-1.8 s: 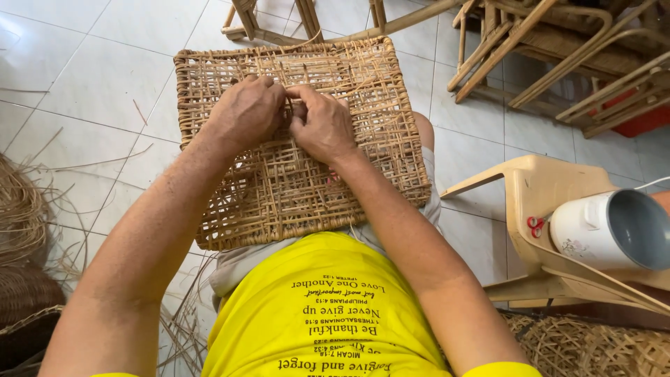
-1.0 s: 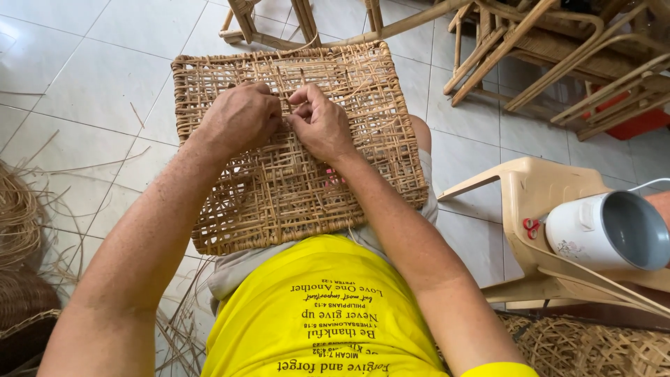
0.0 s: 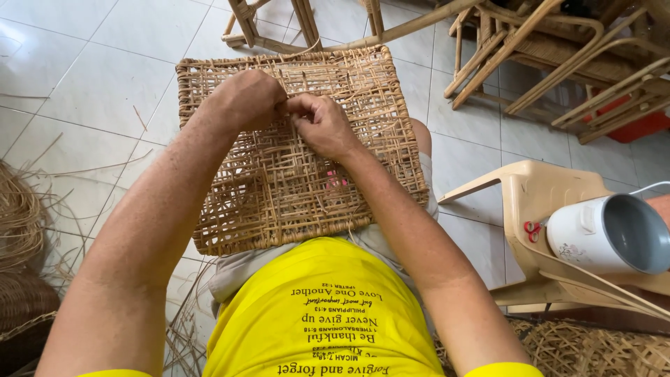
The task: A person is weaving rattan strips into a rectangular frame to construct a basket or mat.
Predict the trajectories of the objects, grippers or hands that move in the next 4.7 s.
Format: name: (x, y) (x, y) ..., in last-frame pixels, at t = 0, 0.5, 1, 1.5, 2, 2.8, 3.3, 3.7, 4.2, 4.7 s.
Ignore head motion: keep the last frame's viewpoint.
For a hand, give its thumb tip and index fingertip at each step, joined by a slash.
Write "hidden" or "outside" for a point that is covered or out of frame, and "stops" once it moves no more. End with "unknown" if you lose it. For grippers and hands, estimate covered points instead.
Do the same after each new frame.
left hand: (271, 115)/(275, 117) (282, 107)/(276, 108) (272, 110)/(266, 115) (276, 112)/(265, 113) (276, 113)/(267, 114) (279, 109)/(266, 117) (276, 113)/(266, 120) (273, 116)/(273, 118) (294, 164)/(286, 118) (292, 176)/(282, 128)
right hand: (292, 123)/(280, 112) (290, 120)/(291, 110) (299, 127)/(294, 122) (296, 125)/(291, 120) (294, 126)/(291, 123) (299, 122)/(294, 117) (296, 123)/(292, 122) (295, 122)/(289, 113) (286, 145)/(282, 115) (302, 138)/(303, 99)

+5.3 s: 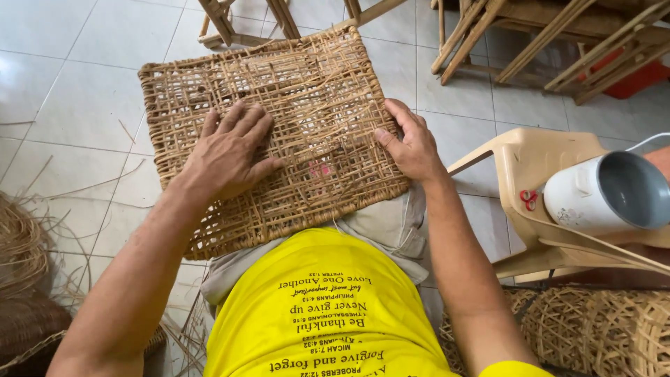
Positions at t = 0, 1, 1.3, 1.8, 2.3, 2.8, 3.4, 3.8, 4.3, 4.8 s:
rectangular woven rattan panel: (274, 142) (257, 149) (237, 81) (277, 144) (245, 161) (231, 163) (211, 167) (206, 166) (203, 162) (199, 162)
left hand: (286, 163)/(270, 118) (112, 198)/(123, 130) outside (172, 98)/(154, 86) (150, 123)/(121, 114) (289, 184)/(263, 131) (280, 186)/(255, 145) (281, 248)/(263, 207) (254, 270)/(254, 234) (234, 219)/(193, 174)
right hand: (378, 134)/(387, 103) (406, 121)/(379, 107) (532, 86)/(444, 63) (393, 90)/(381, 71) (336, 129)/(355, 112) (337, 170)/(336, 151) (326, 181)/(323, 162) (323, 184)/(322, 157) (321, 182)/(320, 161) (319, 180)/(318, 161)

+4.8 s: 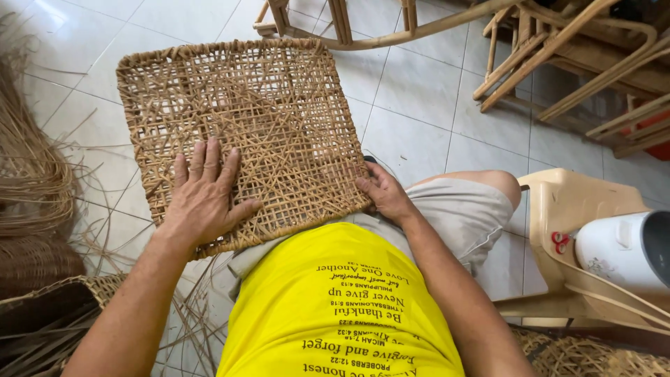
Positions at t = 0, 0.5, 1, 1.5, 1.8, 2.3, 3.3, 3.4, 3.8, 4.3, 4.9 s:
left hand: (268, 203)/(236, 153) (267, 202)/(235, 152) (295, 219)/(279, 167) (299, 220)/(283, 167) (295, 235)/(285, 170) (259, 262)/(254, 215) (215, 254)/(219, 226) (216, 253)/(220, 230) (216, 247)/(227, 242) (264, 195)/(223, 145) (290, 250)/(252, 199)

